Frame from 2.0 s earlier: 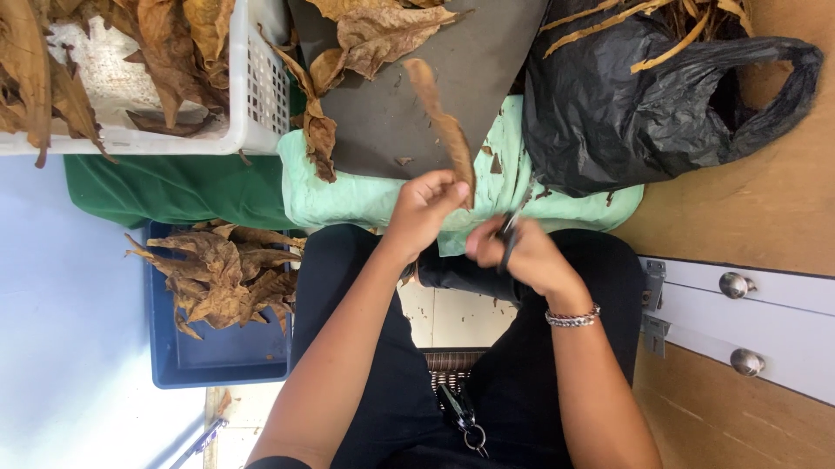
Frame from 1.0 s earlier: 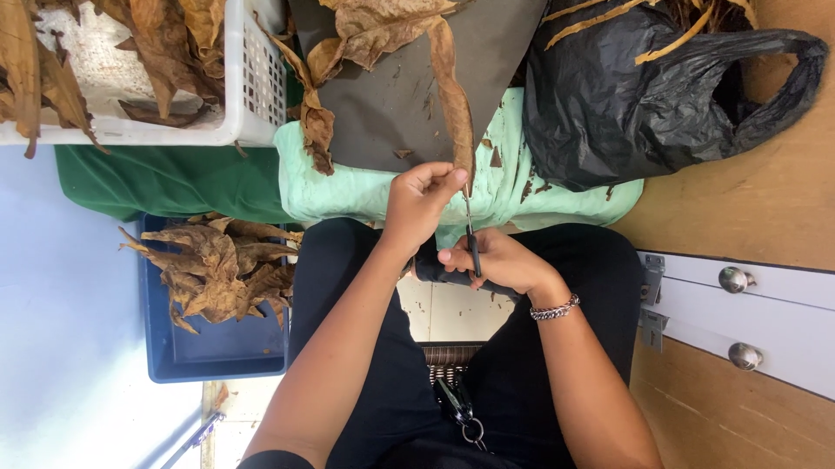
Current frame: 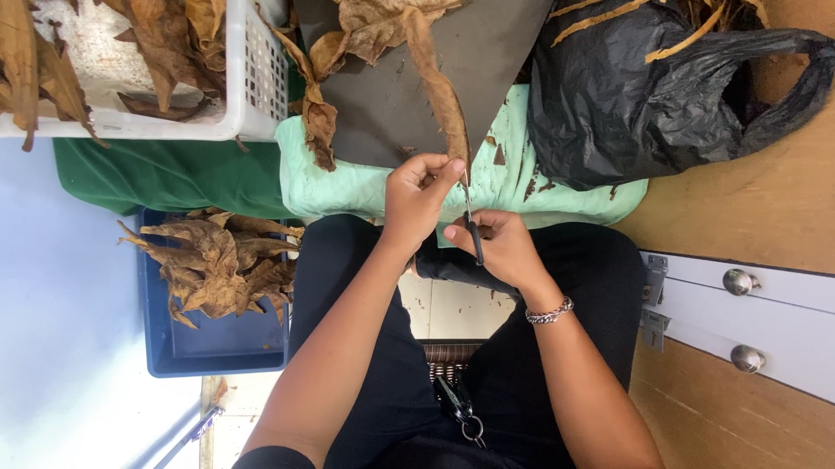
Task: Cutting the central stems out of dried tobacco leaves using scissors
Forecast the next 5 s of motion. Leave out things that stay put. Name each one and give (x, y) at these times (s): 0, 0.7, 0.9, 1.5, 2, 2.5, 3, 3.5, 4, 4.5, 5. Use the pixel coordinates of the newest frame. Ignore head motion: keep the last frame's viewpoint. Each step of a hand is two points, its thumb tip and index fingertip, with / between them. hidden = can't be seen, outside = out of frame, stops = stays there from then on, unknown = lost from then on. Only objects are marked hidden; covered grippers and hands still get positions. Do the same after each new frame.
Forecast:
narrow folded tobacco leaf: (444, 95) (443, 94) (442, 94) (442, 96) (446, 99) (447, 102) (451, 114) (451, 118) (458, 126) stops
left hand: (461, 162)/(455, 162) (460, 163)/(456, 161) (461, 162)/(456, 162) (458, 167)/(454, 169) (459, 171)/(456, 178) (459, 173)/(457, 179) (468, 170)/(465, 173) (460, 168)/(459, 183) stops
right hand: (444, 229)/(456, 240) (445, 227)/(456, 250) (444, 226)/(454, 251) (443, 221)/(451, 251) (445, 216)/(453, 248) (445, 214)/(451, 247) (450, 212)/(455, 246) (450, 217)/(455, 247) (453, 214)/(458, 244) (451, 218)/(458, 251) (452, 222)/(457, 250)

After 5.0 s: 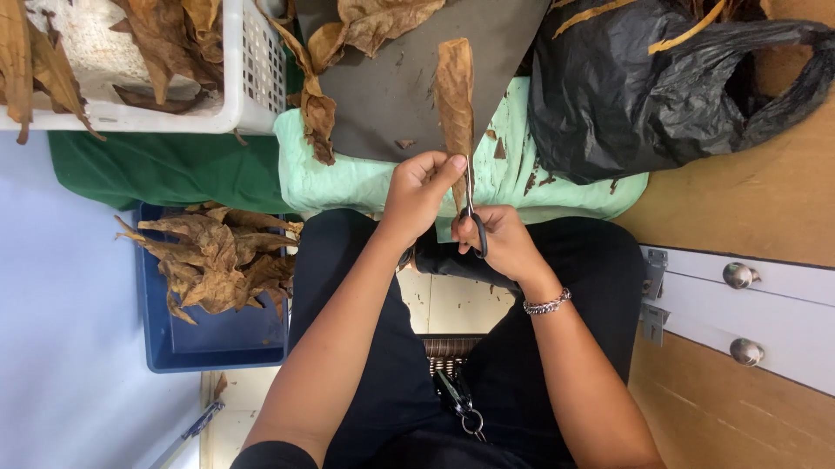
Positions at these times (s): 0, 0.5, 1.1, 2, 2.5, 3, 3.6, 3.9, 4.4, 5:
narrow folded tobacco leaf: (457, 124) (466, 128) (455, 131) (457, 132) (469, 144) (470, 150) (462, 153) (463, 157) (461, 159) (469, 167)
left hand: (461, 158)/(461, 176) (468, 164)/(464, 177) (464, 161)/(460, 178) (465, 165)/(461, 181) (473, 174)/(469, 190) (479, 179)/(477, 190) (470, 162)/(464, 181) (473, 161)/(466, 187) (468, 165)/(465, 186) (473, 173)/(473, 187)
right hand: (453, 215)/(459, 244) (455, 210)/(458, 241) (460, 213)/(456, 243) (469, 212)/(465, 241) (467, 206)/(467, 235) (469, 203)/(465, 235) (468, 206)/(466, 243) (465, 204)/(468, 243) (457, 203)/(477, 243) (466, 200)/(481, 240)

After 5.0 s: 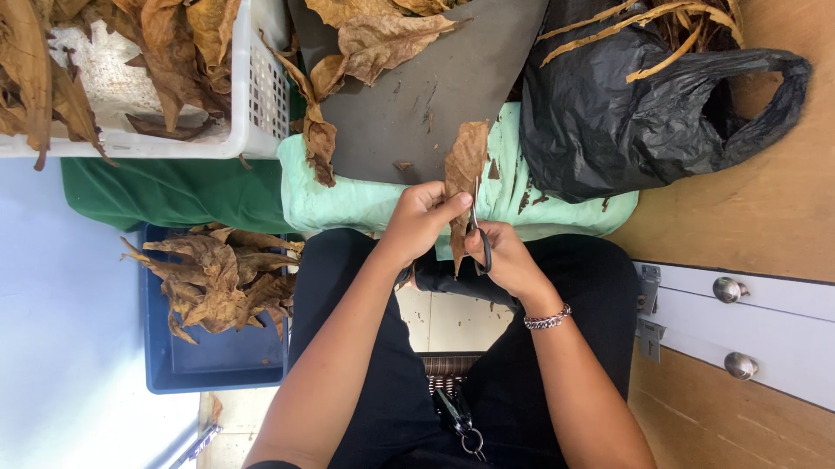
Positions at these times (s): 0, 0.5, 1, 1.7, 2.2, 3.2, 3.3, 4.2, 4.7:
narrow folded tobacco leaf: (463, 188) (461, 189) (466, 196) (452, 216) (452, 217) (451, 221) (452, 222) (454, 232) (456, 233)
left hand: (468, 193)/(467, 207) (465, 194)/(464, 209) (466, 203)/(462, 218) (455, 175)/(457, 191) (458, 180)/(457, 191) (456, 185)/(454, 193) (459, 188)/(457, 197) (467, 192)/(467, 198) (467, 196)/(464, 195)
right hand: (461, 219)/(476, 258) (460, 223)/(480, 258) (469, 221)/(476, 258) (456, 239)/(477, 271) (450, 234)/(471, 270) (452, 230)/(473, 264) (453, 228)/(471, 264) (459, 222)/(481, 258) (462, 224)/(481, 261)

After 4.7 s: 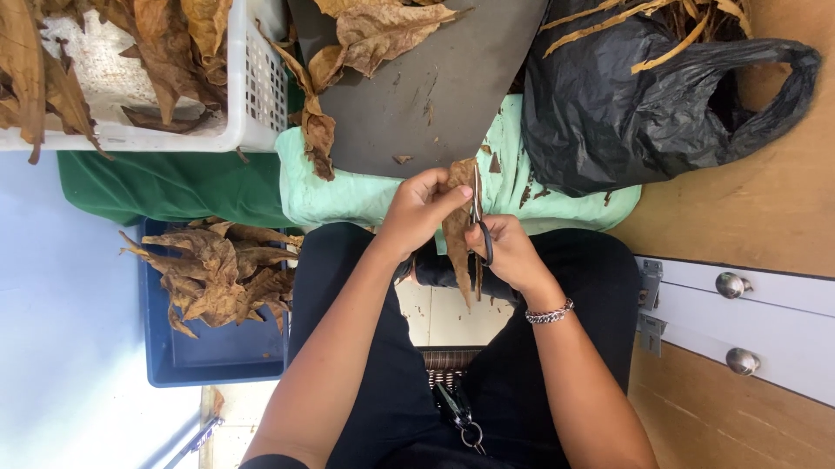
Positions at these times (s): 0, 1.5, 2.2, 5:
narrow folded tobacco leaf: (457, 228) (455, 251) (442, 254) (423, 232)
left hand: (468, 191)/(465, 189) (466, 185)/(463, 181) (464, 190)/(465, 191) (415, 165)/(422, 173)
right hand: (463, 219)/(482, 256) (461, 224)/(491, 259) (461, 228)/(494, 259) outside

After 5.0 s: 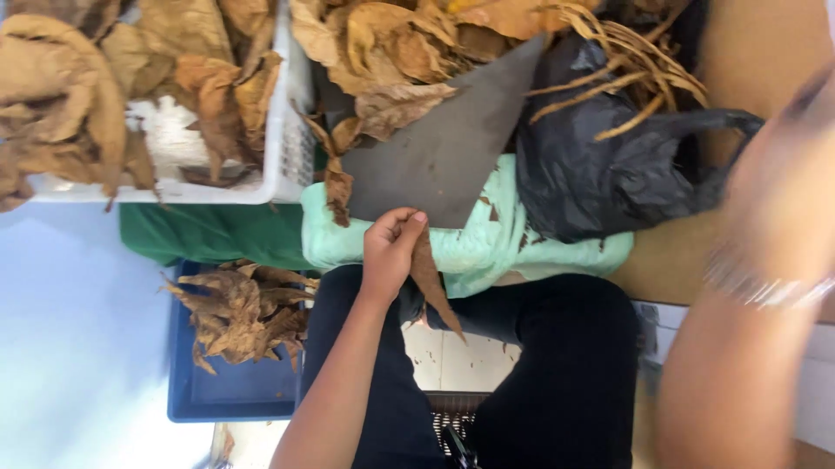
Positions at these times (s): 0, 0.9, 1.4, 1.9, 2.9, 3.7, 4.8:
black-handled scissors: hidden (507, 265) (497, 266) (497, 258) (543, 241) (511, 243) (500, 243)
narrow folded tobacco leaf: (427, 274) (226, 283) (270, 276) stops
broad wavy tobacco leaf: (398, 107) (398, 107) (398, 107) (415, 98) (456, 262) (445, 224) (446, 187)
left hand: (421, 215)/(427, 222) (195, 293)/(187, 299) (324, 248)/(318, 232) (413, 115)/(398, 84) (457, 269)/(461, 258) (453, 203)/(455, 154) (463, 237)/(464, 245)
right hand: (822, 75)/(829, 44) (472, 265)/(494, 242) (465, 266)/(484, 242) (465, 256)/(483, 235) (493, 244)/(522, 209) (475, 258)/(497, 237) (463, 244)/(494, 241)

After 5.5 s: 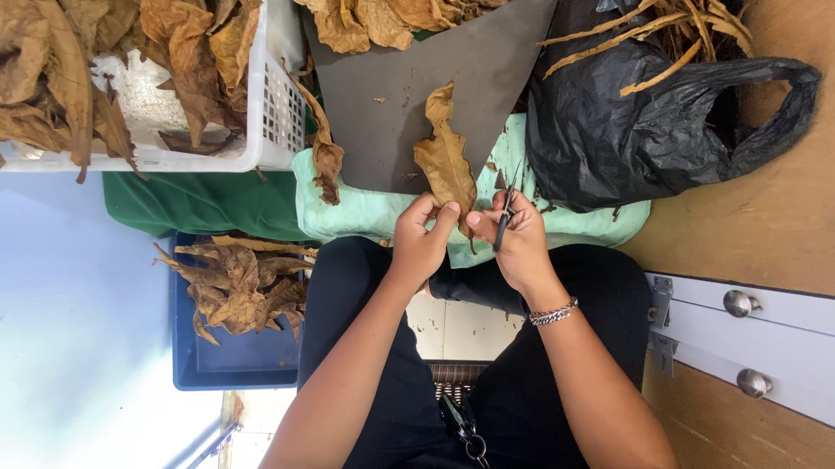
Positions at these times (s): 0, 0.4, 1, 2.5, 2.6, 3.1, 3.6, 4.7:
black-handled scissors: (506, 211) (508, 213) (489, 250) (479, 246) (498, 232) (546, 217) (531, 231) (765, 53)
broad wavy tobacco leaf: (445, 156) (451, 149) (447, 132) (436, 130) (437, 138) (416, 169) (459, 150) outside
left hand: (455, 204)/(452, 223) (475, 208)/(469, 212) (451, 197)/(451, 206) (446, 193)/(443, 192) (460, 198)/(454, 198) (478, 200)/(469, 212) (546, 169)/(528, 175) outside/(677, 54)
right hand: (466, 213)/(492, 209) (470, 208)/(500, 206) (452, 265)/(468, 246) (446, 252)/(455, 245) (460, 225)/(464, 232) (492, 226)/(500, 225) (493, 236)/(499, 244) (769, 24)/(665, 153)

